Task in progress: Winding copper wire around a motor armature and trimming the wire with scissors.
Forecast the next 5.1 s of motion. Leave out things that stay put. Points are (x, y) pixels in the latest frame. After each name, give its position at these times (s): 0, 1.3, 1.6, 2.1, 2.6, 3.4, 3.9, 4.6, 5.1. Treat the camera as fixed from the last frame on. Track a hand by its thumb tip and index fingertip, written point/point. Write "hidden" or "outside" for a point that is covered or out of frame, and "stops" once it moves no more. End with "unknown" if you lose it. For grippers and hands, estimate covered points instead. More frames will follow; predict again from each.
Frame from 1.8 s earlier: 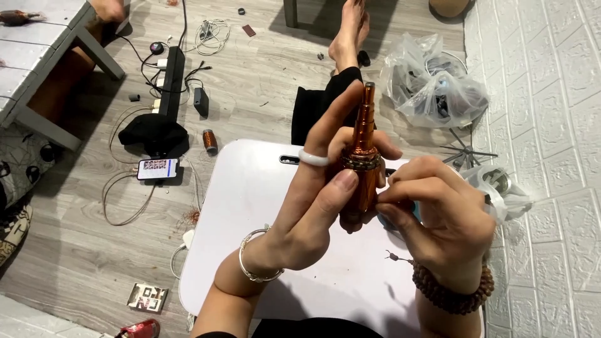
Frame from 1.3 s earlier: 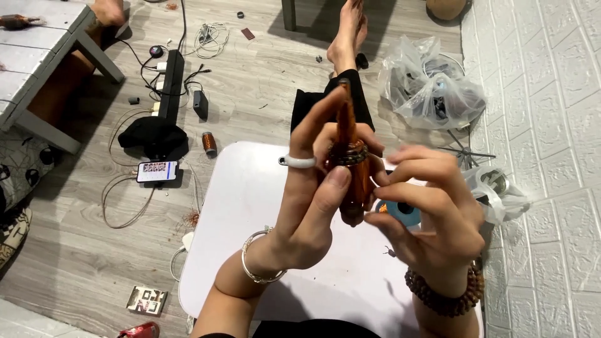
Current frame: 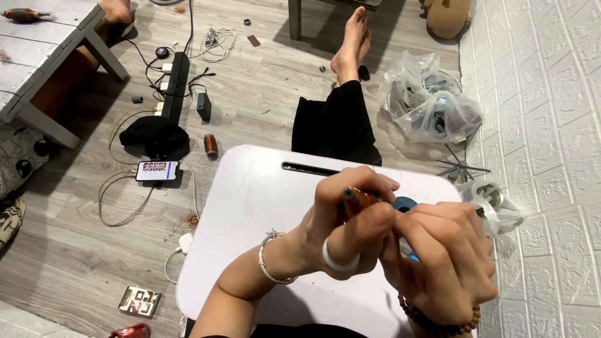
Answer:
copper-wound motor armature: (362, 205) (355, 187) (359, 191) (366, 192) (365, 190) (368, 193) (365, 190) (379, 226) (381, 209)
left hand: (387, 211)/(386, 214) (350, 187)/(369, 121) (357, 194)/(376, 127) (363, 197)/(382, 131) (358, 233)/(392, 126) (362, 238)/(399, 134) (358, 231)/(394, 128) (374, 238)/(423, 183) (362, 220)/(388, 186)
right hand: (380, 216)/(394, 218) (391, 232)/(397, 215) (390, 232)/(396, 221) (389, 233)/(394, 226) (390, 231)/(395, 220) (391, 237)/(392, 228) (380, 235)/(379, 226) (389, 223)/(386, 211) (378, 219)/(393, 214)

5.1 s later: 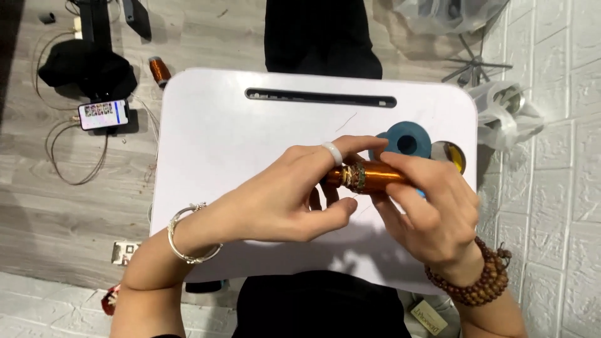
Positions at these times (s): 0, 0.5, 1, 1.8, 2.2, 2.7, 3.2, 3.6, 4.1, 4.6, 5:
copper-wound motor armature: (373, 177) (384, 181) (388, 174) (395, 173) (389, 171) (370, 176) (334, 190) (333, 195) stops
thin strand of copper wire: hidden hidden hidden hidden hidden hidden (318, 223) (324, 234) (322, 234) (341, 227) (324, 232)
left hand: (345, 204)/(384, 146) (368, 209)/(391, 147) (359, 197)/(374, 113) (370, 192)/(366, 170) (366, 182)/(368, 171) (348, 186)/(355, 177) (327, 190)/(328, 185) (324, 190)/(329, 184) (325, 185)/(328, 180) (324, 182)/(323, 182) (324, 185)/(323, 184)
right hand: (371, 180)/(390, 181) (372, 187)/(399, 203) (378, 177)/(403, 192) (377, 184)/(412, 188) (370, 180)/(413, 162) (353, 192)/(389, 167) (324, 197)/(343, 175) (342, 189)/(340, 179) (341, 187)/(341, 185) (365, 181)/(361, 182) (345, 186)/(343, 183)

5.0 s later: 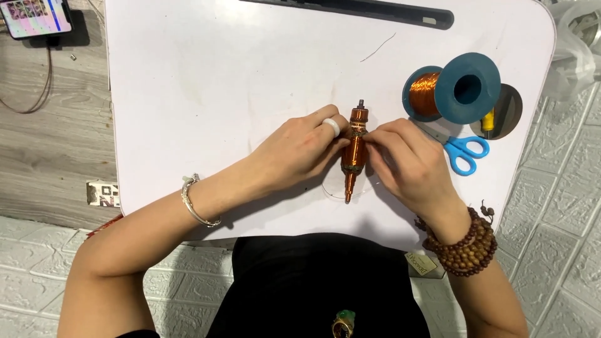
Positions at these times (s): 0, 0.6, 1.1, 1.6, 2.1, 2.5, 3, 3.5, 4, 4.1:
thin strand of copper wire: (338, 197) (358, 202) (341, 200) (341, 197) (342, 198) stops
left hand: (343, 138)/(341, 135) (342, 143)/(340, 138) (339, 142)/(336, 140) (337, 140)/(335, 137) (336, 141)/(329, 142) (342, 146)/(341, 137) (343, 148)/(348, 141) (340, 151)/(350, 143) stops
right hand: (369, 140)/(367, 136) (386, 136)/(382, 134) (368, 140)/(366, 136) (368, 138)/(372, 139) (372, 144)/(374, 139) (364, 141)/(368, 142) (366, 148)/(368, 141) stops

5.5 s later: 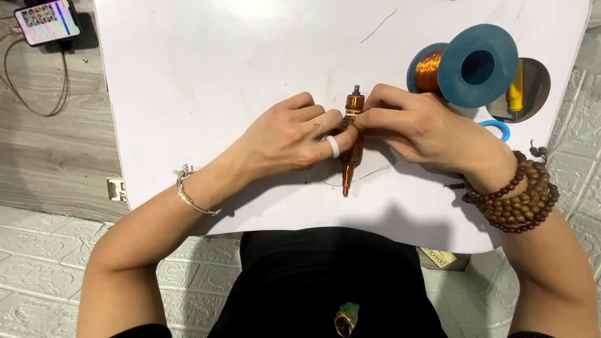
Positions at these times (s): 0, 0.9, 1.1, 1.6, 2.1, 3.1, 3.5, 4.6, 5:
thin strand of copper wire: (362, 177) (357, 176) (359, 169) (350, 158) (341, 146) (361, 171) (409, 145) (400, 157) (382, 172)
left hand: (340, 132)/(346, 125) (334, 128)/(342, 112) (326, 125)/(342, 107) (354, 167)/(363, 135) (316, 98)/(316, 82) (341, 136)/(346, 132) (358, 153)/(372, 134) (362, 172)/(367, 171) (370, 176)/(379, 168)
right hand: (373, 136)/(360, 129) (370, 134)/(357, 122) (369, 139)/(360, 117) (348, 191)/(331, 179) (364, 192)/(350, 197) (375, 180)/(358, 191) (394, 171)/(375, 179) (410, 189)/(451, 151) (386, 167)/(384, 169)

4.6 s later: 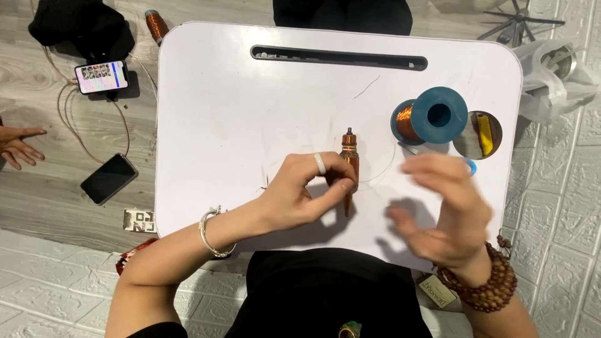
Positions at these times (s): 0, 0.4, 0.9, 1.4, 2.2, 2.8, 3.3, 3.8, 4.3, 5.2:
copper-wound motor armature: (349, 169) (349, 169) (349, 169) (349, 169) (349, 169) (349, 169) (349, 169) (348, 159) (336, 11) (353, 102)
thin strand of copper wire: (377, 177) (364, 189) (374, 190) (385, 178) hidden hidden (359, 99) (454, 72) hidden hidden
left hand: (348, 188)/(352, 187) (354, 191)/(362, 185) (352, 193)/(359, 190) (347, 180)/(354, 176) (419, 181)/(429, 179) (395, 143)/(409, 146) (303, 43)/(318, 27) (363, 172)/(343, 152) (313, 18)/outside unknown
right hand: (387, 204)/(414, 172) (368, 185)/(366, 186) (393, 182)/(386, 188) (447, 176)/(447, 168) (380, 179)/(360, 162) (388, 165)/(367, 155) (414, 145)/(396, 139) (470, 124)/(447, 110) (598, 80)/(587, 36) (480, 249)/(446, 244)

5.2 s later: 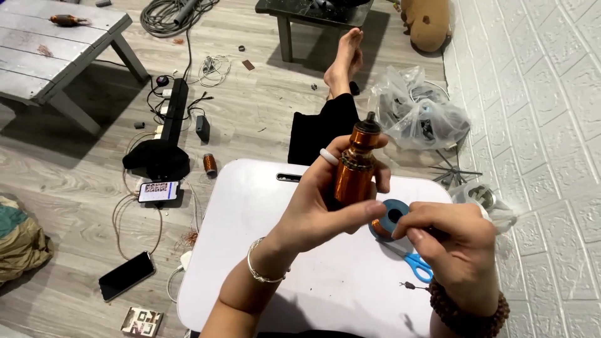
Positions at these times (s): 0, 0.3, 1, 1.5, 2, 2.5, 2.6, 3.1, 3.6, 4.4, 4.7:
copper-wound motor armature: (354, 174) (355, 183) (391, 205) (399, 203) (424, 207) (436, 213) (439, 214) (437, 213) (432, 212) (421, 212) (418, 207)
left hand: (380, 213)/(383, 140) (382, 217)/(380, 149) (406, 240)/(412, 178) (386, 222)/(424, 182) (403, 226)/(428, 164) (409, 232)/(433, 173) (413, 231)/(433, 176) (414, 233)/(430, 176) (408, 235)/(429, 183) (399, 235)/(426, 182) (397, 235)/(425, 177)
right hand: (411, 237)/(398, 238) (409, 232)/(397, 208) (431, 227)/(439, 215) (425, 226)/(428, 213) (411, 233)/(430, 196) (423, 238)/(441, 192) (423, 238)/(444, 192) (406, 225)/(434, 201) (404, 227)/(432, 199) (401, 245)/(434, 191) (400, 233)/(430, 189)

